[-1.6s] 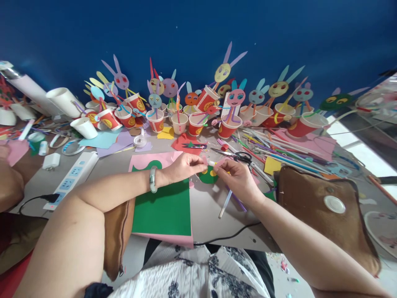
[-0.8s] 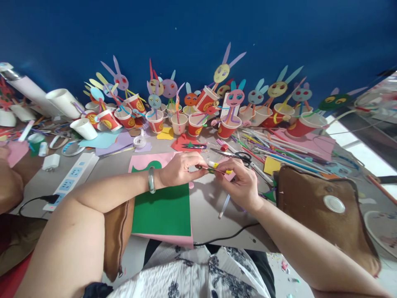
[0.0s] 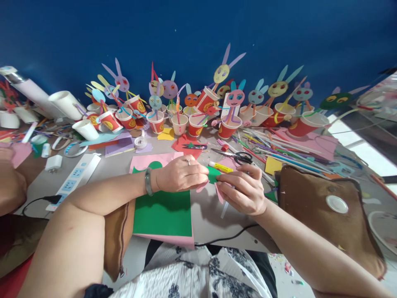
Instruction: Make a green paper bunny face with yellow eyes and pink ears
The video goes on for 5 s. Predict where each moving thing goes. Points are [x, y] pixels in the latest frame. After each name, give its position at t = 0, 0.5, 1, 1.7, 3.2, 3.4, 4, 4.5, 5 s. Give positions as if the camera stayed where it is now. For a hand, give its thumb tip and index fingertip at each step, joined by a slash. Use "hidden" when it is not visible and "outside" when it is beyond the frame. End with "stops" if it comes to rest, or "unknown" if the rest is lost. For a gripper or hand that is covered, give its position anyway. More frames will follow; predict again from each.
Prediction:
left hand: [204, 183]/[204, 184] [205, 185]/[203, 184] [209, 176]/[204, 176] [209, 172]/[204, 172] [212, 174]/[204, 172] stops
right hand: [217, 186]/[216, 188] [215, 184]/[216, 187] [215, 177]/[215, 179] [211, 172]/[213, 175] stops

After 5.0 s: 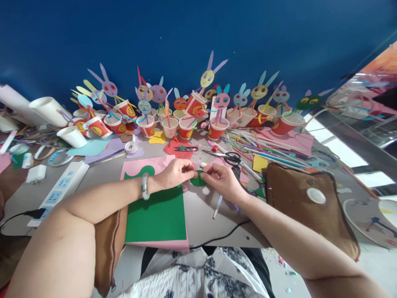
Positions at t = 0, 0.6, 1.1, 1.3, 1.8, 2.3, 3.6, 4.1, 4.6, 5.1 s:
green paper bunny face: [198, 179] [199, 180] [198, 181] [198, 180] [201, 187] hidden [194, 188] stops
white marker pen: [251, 172] [251, 172] [251, 172] [251, 172] [251, 172] hidden [249, 163] [265, 154] [291, 154] [215, 197]
black marker cap: hidden hidden hidden hidden hidden hidden [242, 152] [270, 141] [275, 161] [205, 192]
left hand: [204, 176]/[196, 175] [203, 176]/[194, 176] [203, 177]/[195, 176] [204, 176]/[196, 176] [196, 176]/[199, 169] [192, 201]/[190, 203] [188, 210]/[187, 204] [187, 208]/[188, 203] [187, 204]/[187, 200] [185, 201]/[189, 199]
right hand: [199, 172]/[204, 177] [200, 172]/[203, 177] [200, 174]/[203, 179] [201, 173]/[203, 178] [200, 179]/[206, 182] [204, 176]/[209, 173] [252, 169]/[257, 175] [261, 162]/[265, 164] [279, 158]/[283, 157] [223, 202]/[220, 199]

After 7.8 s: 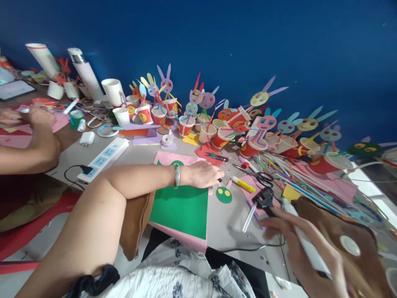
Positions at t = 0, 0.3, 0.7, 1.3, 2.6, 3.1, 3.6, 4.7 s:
white marker pen: [248, 206] [242, 201] [246, 204] [243, 209] [242, 212] hidden hidden [242, 210]
left hand: [219, 182]/[216, 179] [211, 178]/[211, 176] [210, 177]/[212, 177] [215, 201]/[215, 201] [208, 210]/[212, 201] [208, 210]/[216, 200] stops

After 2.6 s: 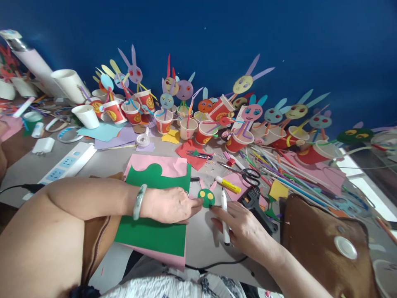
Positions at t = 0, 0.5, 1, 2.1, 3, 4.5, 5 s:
white marker pen: [225, 218] hidden hidden [225, 215] [231, 216] [241, 214] [239, 210]

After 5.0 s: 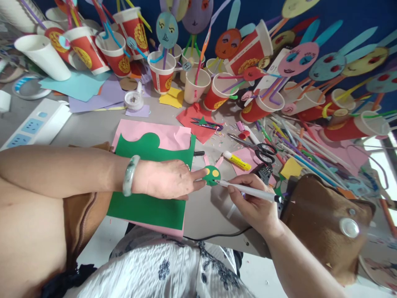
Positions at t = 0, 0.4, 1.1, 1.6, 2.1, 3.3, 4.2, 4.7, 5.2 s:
white marker pen: [249, 190] [243, 191] [240, 191] [239, 192] [239, 192] [240, 193] [244, 192] [246, 190] [247, 189]
right hand: [228, 185]/[230, 185] [224, 187]/[225, 186] [222, 187]/[222, 187] [221, 188]/[221, 186] [222, 189]/[221, 186] [222, 189]/[222, 188] [225, 188]/[226, 189] [226, 187]/[228, 187] [228, 186]/[230, 185]

